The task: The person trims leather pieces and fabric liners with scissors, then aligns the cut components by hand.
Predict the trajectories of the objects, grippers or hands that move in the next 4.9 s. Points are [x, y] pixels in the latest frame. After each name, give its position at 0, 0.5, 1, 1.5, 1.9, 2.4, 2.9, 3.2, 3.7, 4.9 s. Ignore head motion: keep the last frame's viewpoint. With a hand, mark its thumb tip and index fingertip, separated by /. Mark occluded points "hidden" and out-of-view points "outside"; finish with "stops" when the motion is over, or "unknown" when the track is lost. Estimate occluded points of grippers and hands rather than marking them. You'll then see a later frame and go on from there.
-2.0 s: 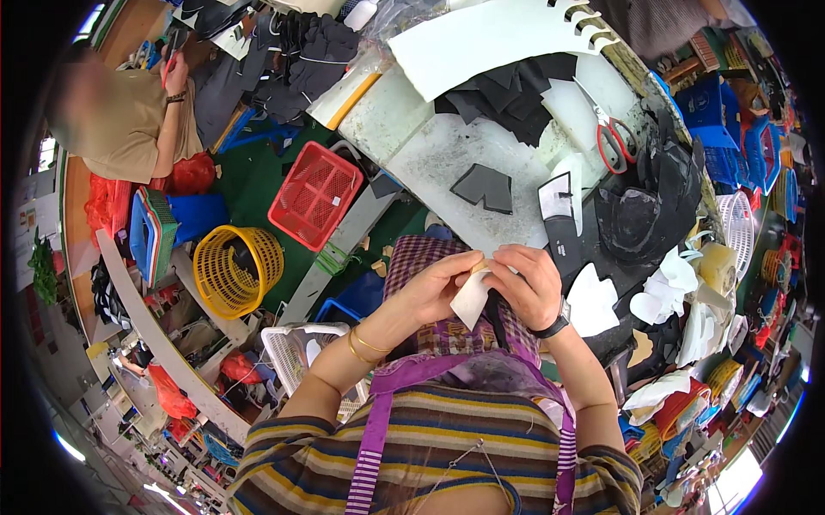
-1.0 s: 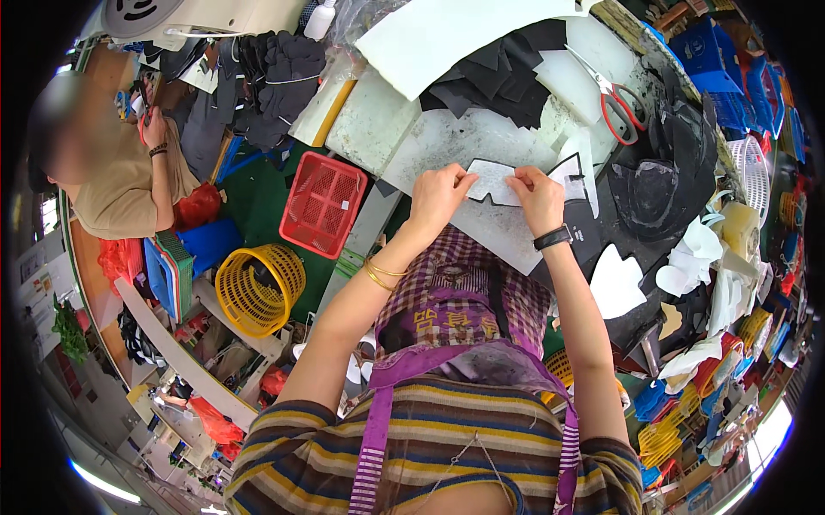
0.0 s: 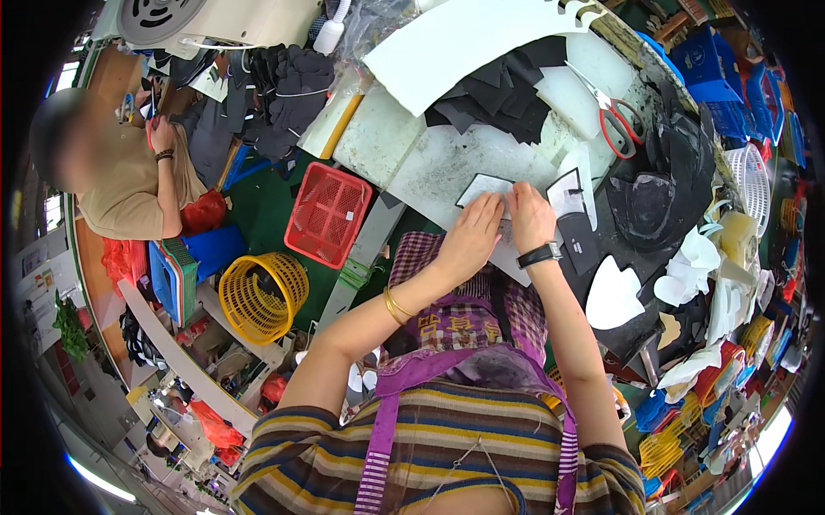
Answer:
red-handled scissors: [608, 111] [608, 111] [607, 104] [629, 212] [616, 265] [589, 273] [575, 252] [578, 240] [581, 109] [597, 93]
small notched black leather piece: [487, 193] [505, 196] [525, 224] [522, 274] [516, 344] [463, 374] [478, 338] [494, 322] [498, 262] [254, 194]
small notched white liner: [486, 191] [497, 192] [510, 217] [506, 249] [512, 290] [485, 303] [490, 286] [500, 275] [496, 228] [298, 175]
long black leather piece with white lining: [574, 219] [574, 219] [574, 219] [574, 219] [574, 219] [574, 219] [574, 219] [574, 219] [574, 219] [309, 140]
left hand: [498, 233]/[502, 206] [497, 212]/[505, 185] [509, 210]/[507, 189] [512, 242]/[499, 207] [515, 283]/[508, 247] [489, 294]/[487, 259] [495, 270]/[489, 241] [506, 255]/[495, 233] [502, 238]/[486, 226] [296, 163]/[297, 156]
right hand: [510, 197]/[519, 191] [514, 211]/[529, 196] [611, 126]/[612, 107] [618, 224]/[635, 181] [621, 274]/[627, 241] [590, 283]/[592, 251] [583, 257]/[581, 226] [586, 251]/[585, 218] [586, 119]/[590, 95] [322, 134]/[332, 116]

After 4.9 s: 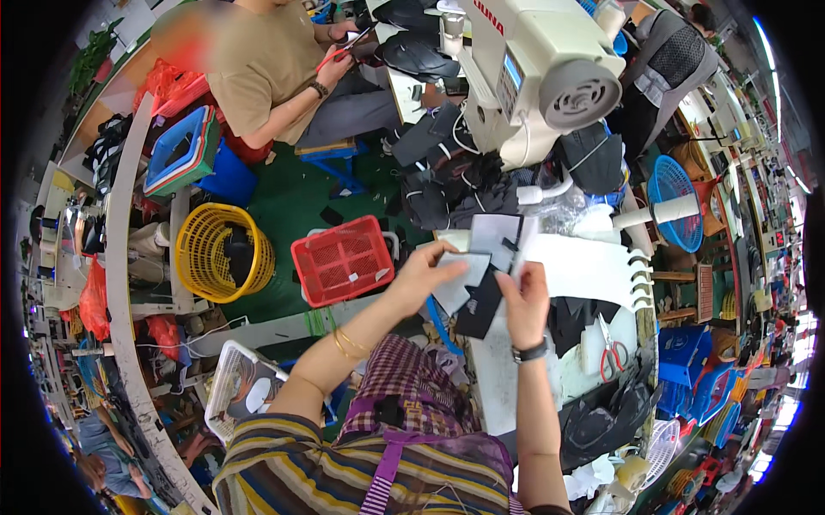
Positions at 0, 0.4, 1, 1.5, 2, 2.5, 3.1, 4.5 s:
small notched black leather piece: [459, 277] [426, 129] [471, 147] hidden hidden hidden hidden hidden
small notched white liner: [459, 277] [426, 129] [471, 147] hidden hidden hidden hidden hidden
long black leather piece with white lining: [490, 268] [442, 107] hidden hidden hidden hidden hidden hidden
black leather shoe upper: hidden hidden [596, 423] [596, 423] [596, 423] [596, 423] [611, 429] [540, 451]
white tongue-shaped liner: hidden hidden hidden [568, 488] [568, 488] [574, 485] [553, 483] [537, 514]
left hand: [470, 272]/[469, 265] [421, 119]/[416, 122] [462, 152]/[468, 139] [515, 471]/[526, 474] [540, 472]/[552, 466] [570, 453]/[572, 456] [605, 434]/[608, 439] [527, 464]/[533, 466]
right hand: [501, 274]/[517, 273] [491, 340]/[503, 325] [387, 463]/[392, 463] [409, 436]/[413, 436] outside [573, 487]/[579, 488] [555, 482]/[559, 481] [545, 511]/[556, 506]

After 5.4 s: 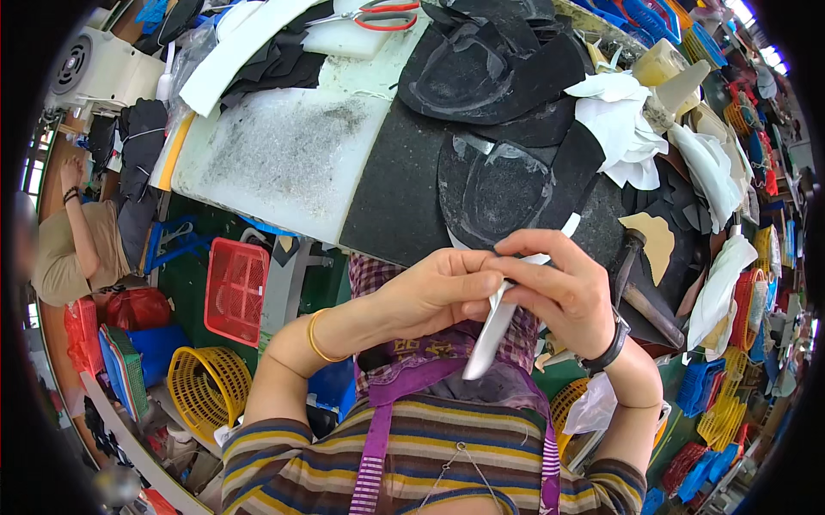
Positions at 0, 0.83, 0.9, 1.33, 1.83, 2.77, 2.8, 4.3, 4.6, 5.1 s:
white tongue-shaped liner: [494, 322] [500, 200] [500, 201] [503, 201] [504, 203] [502, 212] stops
white tongue-shaped backing paper: [487, 337] [483, 307] [483, 307] hidden hidden hidden hidden hidden hidden hidden
translucent white crescent liner: hidden hidden hidden hidden hidden [730, 268] [729, 268] [424, 213] [431, 180] [544, 123]
translucent white crescent liner: hidden hidden hidden hidden hidden hidden hidden [426, 205] [432, 176] [361, 140]
left hand: [500, 274]/[514, 289] [460, 303]/[484, 260] [459, 301]/[483, 260] [458, 296]/[479, 258] [490, 273]/[496, 237] [513, 285]/[516, 256] [519, 284]/[522, 258] [452, 224]/[470, 223] [460, 193]/[472, 194] [330, 137]/[336, 147]
right hand: [512, 292]/[501, 266] [495, 188]/[496, 173] [496, 189]/[497, 174] [509, 187]/[511, 165] [509, 207]/[502, 194] [717, 283]/[720, 289] [715, 287]/[718, 291] [484, 235]/[467, 203] [488, 202]/[469, 174] [583, 117]/[574, 120]

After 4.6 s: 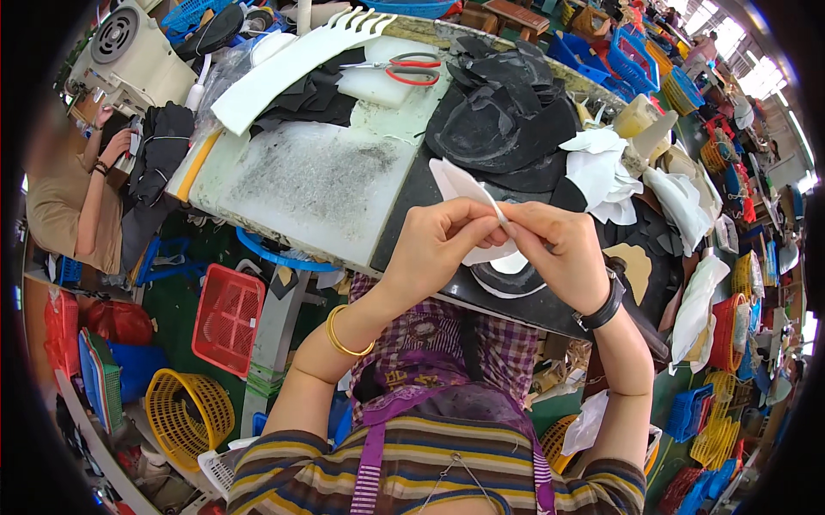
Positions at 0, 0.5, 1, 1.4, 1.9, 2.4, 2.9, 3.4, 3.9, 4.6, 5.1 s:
translucent white crescent liner: [472, 209] [548, 172] [517, 233] [503, 261] [502, 252] [504, 241] stops
translucent white crescent liner: [464, 209] [397, 177] [370, 184] stops
large white shoe upper liner: hidden hidden hidden hidden hidden [681, 198] [684, 190] [602, 198] [543, 164] [516, 209] [513, 275]
left hand: [492, 221]/[499, 223] [378, 169]/[380, 179] [495, 222]/[502, 214] [473, 243]/[476, 214] [495, 319]/[511, 303] [473, 304]/[489, 295] [529, 281]/[540, 273] [571, 233]/[567, 260] [557, 204]/[543, 216] [429, 303]/[454, 304] [463, 288]/[488, 263]
right hand: [514, 227]/[500, 205] [578, 166]/[570, 169] [540, 249]/[542, 234] [527, 271]/[529, 269] [527, 274]/[533, 272] [531, 274]/[538, 260] [690, 214]/[693, 212] [592, 265]/[594, 248] [560, 216]/[557, 211] [549, 243]/[545, 222] [542, 333]/[540, 308]

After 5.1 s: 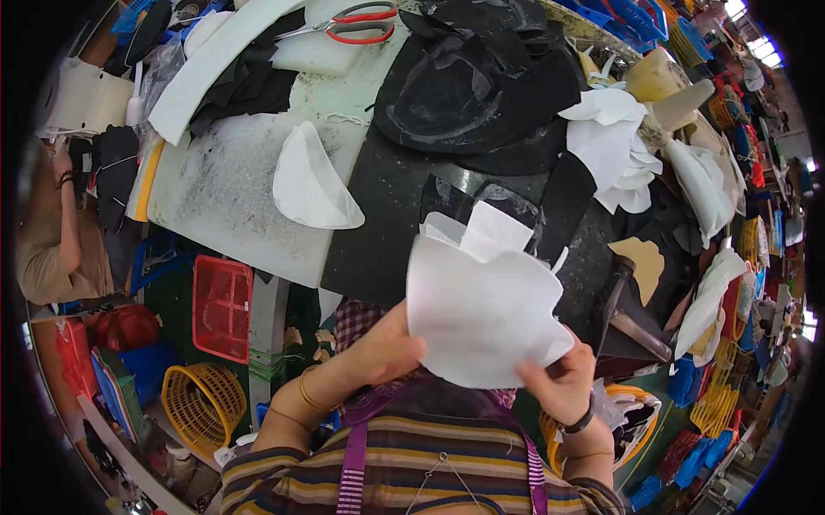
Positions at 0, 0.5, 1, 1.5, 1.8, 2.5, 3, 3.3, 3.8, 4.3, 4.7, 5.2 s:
black leather shoe upper: [458, 100] [458, 100] [458, 100] [458, 100] [458, 100] [458, 100] [470, 98] [496, 246] stops
large white shoe upper liner: [483, 309] [491, 247] [495, 245] [495, 248] [498, 245] [486, 247] [424, 225] stops
white tongue-shaped liner: hidden hidden hidden hidden hidden [593, 105] [593, 105] [580, 101] [528, 238] [499, 316] [545, 279] [500, 245]
white tongue-shaped backing paper: hidden hidden hidden hidden hidden hidden hidden hidden hidden [494, 337] [489, 346] [490, 399]
left hand: [416, 334]/[458, 281] [436, 220]/[416, 166] [442, 227]/[431, 170] [491, 264]/[512, 235] [487, 276]/[514, 231] [459, 298]/[488, 278] [386, 124]/[400, 106] [464, 297]/[478, 286] [482, 224]/[475, 253] [498, 272]/[494, 295] [470, 370]/[449, 365] [450, 344]/[465, 302]
right hand: [519, 371]/[522, 331] [532, 277]/[533, 272] [536, 276]/[539, 276] [531, 270]/[531, 267] [555, 261]/[561, 255] [556, 249]/[558, 250] [560, 231]/[556, 218] [605, 126]/[597, 112] [559, 293]/[541, 281] [511, 309]/[499, 268] [578, 229]/[564, 228] [507, 231]/[507, 211]

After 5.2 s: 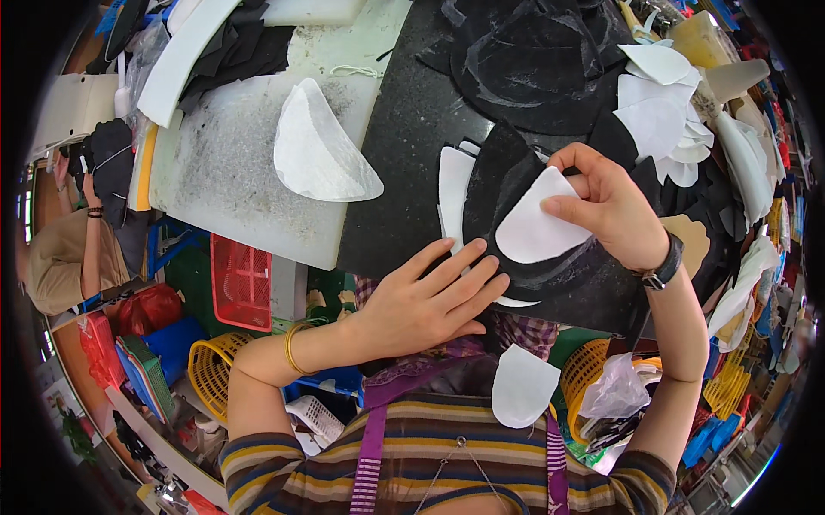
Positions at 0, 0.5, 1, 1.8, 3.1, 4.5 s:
translucent white crescent liner: [320, 148] [320, 148] [320, 148] [320, 143] [430, 143] [541, 237]
left hand: [482, 328]/[500, 282] [483, 334]/[502, 288] [501, 335]/[502, 288] [324, 196]/[316, 179] [437, 174]/[444, 176] [512, 235]/[512, 234]
right hand: [549, 202]/[548, 178] [551, 213]/[548, 190] [543, 196]/[538, 180] [472, 218]/[452, 172] [558, 177]/[563, 163] [578, 246]/[584, 218]

